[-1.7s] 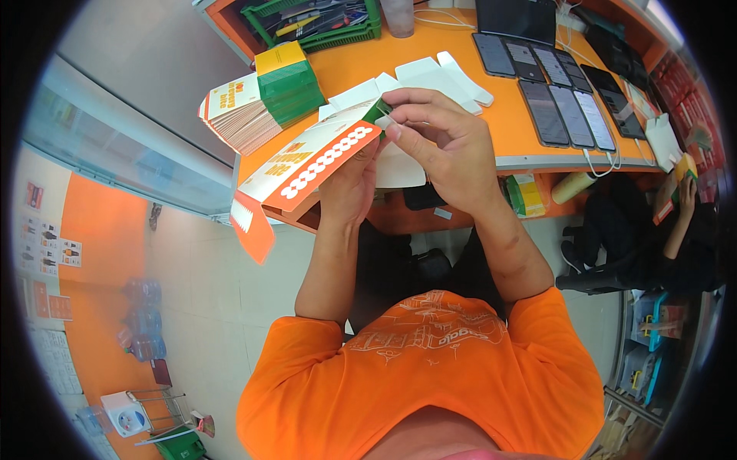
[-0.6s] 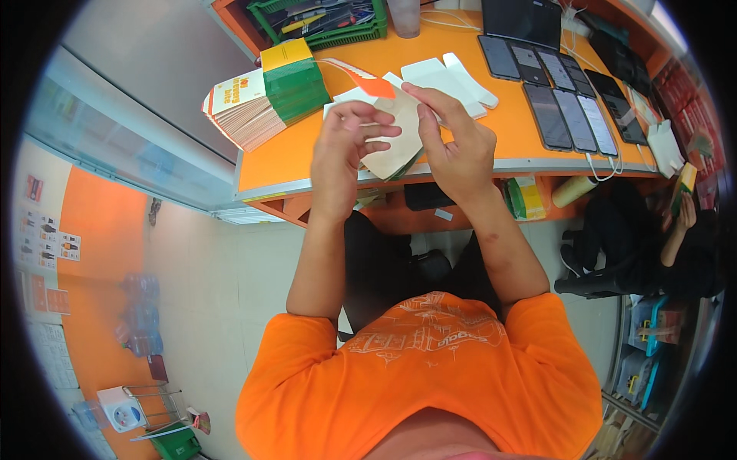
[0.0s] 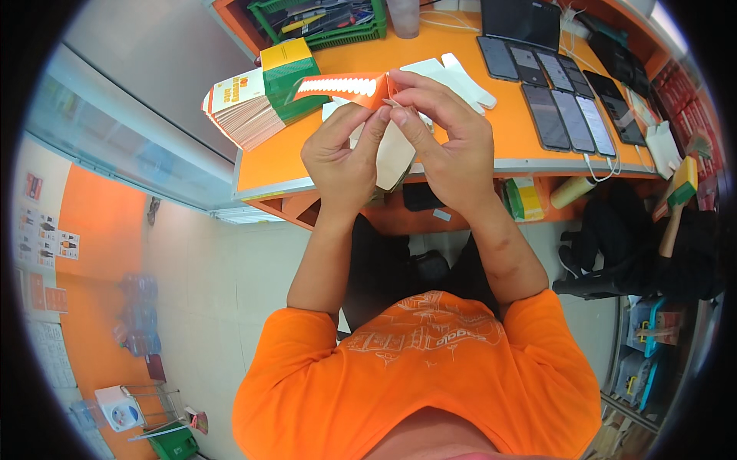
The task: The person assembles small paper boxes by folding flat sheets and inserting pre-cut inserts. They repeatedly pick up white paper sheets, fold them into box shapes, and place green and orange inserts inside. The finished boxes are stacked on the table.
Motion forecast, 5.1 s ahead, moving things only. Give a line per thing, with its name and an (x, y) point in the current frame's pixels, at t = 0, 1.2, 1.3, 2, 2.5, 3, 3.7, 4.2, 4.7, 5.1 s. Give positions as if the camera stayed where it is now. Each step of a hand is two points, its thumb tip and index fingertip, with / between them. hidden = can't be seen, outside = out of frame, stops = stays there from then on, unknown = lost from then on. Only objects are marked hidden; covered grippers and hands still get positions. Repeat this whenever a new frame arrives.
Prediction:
orange and green printed paper box: (374, 127) (415, 134) (418, 135) (411, 110) (400, 104) (403, 112) (396, 111) (401, 119) (396, 133) (398, 167)
left hand: (386, 114)/(378, 103) (423, 220)/(427, 177) (407, 285)/(430, 234) (368, 126)/(359, 131) (388, 141)/(384, 133) (381, 133)/(384, 130) (385, 131)/(386, 128) (390, 135)/(385, 133) (374, 147)/(375, 150) (388, 204)/(385, 206)
right hand: (399, 112)/(397, 97) (432, 85)/(435, 73) (422, 85)/(420, 74) (414, 142)/(414, 130) (409, 142)/(409, 134) (405, 143)/(404, 134) (408, 136)/(406, 127) (402, 145)/(407, 134) (394, 167)/(399, 156) (407, 215)/(407, 209)

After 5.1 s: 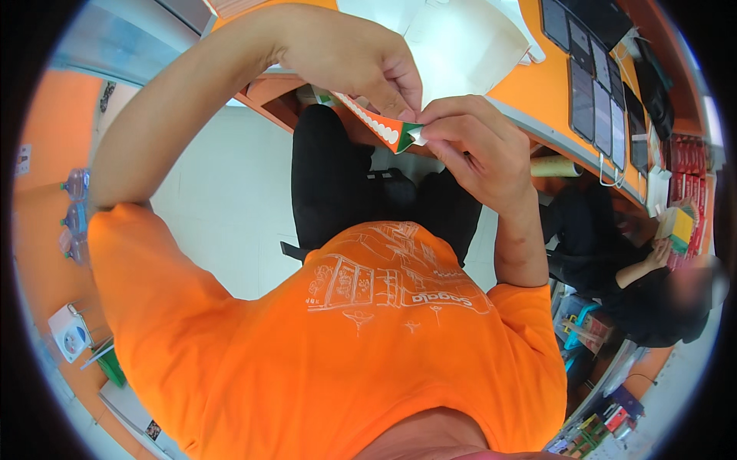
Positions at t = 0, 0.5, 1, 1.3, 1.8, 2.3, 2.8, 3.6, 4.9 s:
orange and green printed paper box: (438, 78) (436, 92) (434, 88) (432, 86) (446, 19) outside (403, 37) (374, 88) (377, 123)
left hand: (409, 119)/(398, 119) (411, 135)/(390, 140) (411, 133)/(392, 139) (407, 127)/(392, 127) (415, 39)/(407, 32) outside outside outside/(364, 13) (346, 31)/(366, 43)
right hand: (427, 140)/(433, 134) (430, 148)/(430, 137) (429, 140)/(430, 127) (429, 141)/(430, 114) (447, 43)/(439, 32) outside outside outside/(420, 18) (423, 18)/(414, 45)

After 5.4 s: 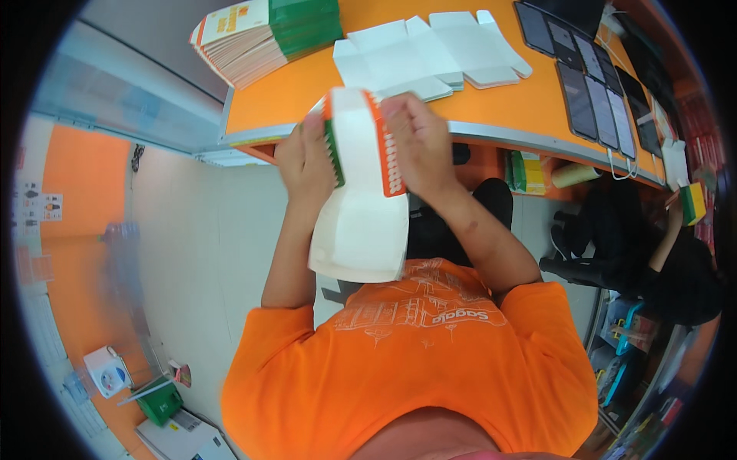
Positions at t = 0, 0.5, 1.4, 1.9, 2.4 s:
orange and green printed paper box: (360, 186) (334, 202) (340, 173) (380, 164) (308, 75)
left hand: (313, 114)/(331, 115) (252, 151)/(282, 147) (268, 113)/(292, 127) (301, 73)/(338, 90) (163, 54)/(210, 38)
right hand: (379, 104)/(384, 120) (366, 137)/(370, 119) (400, 113)/(396, 97) (378, 58)/(386, 89) (413, 72)/(354, 88)

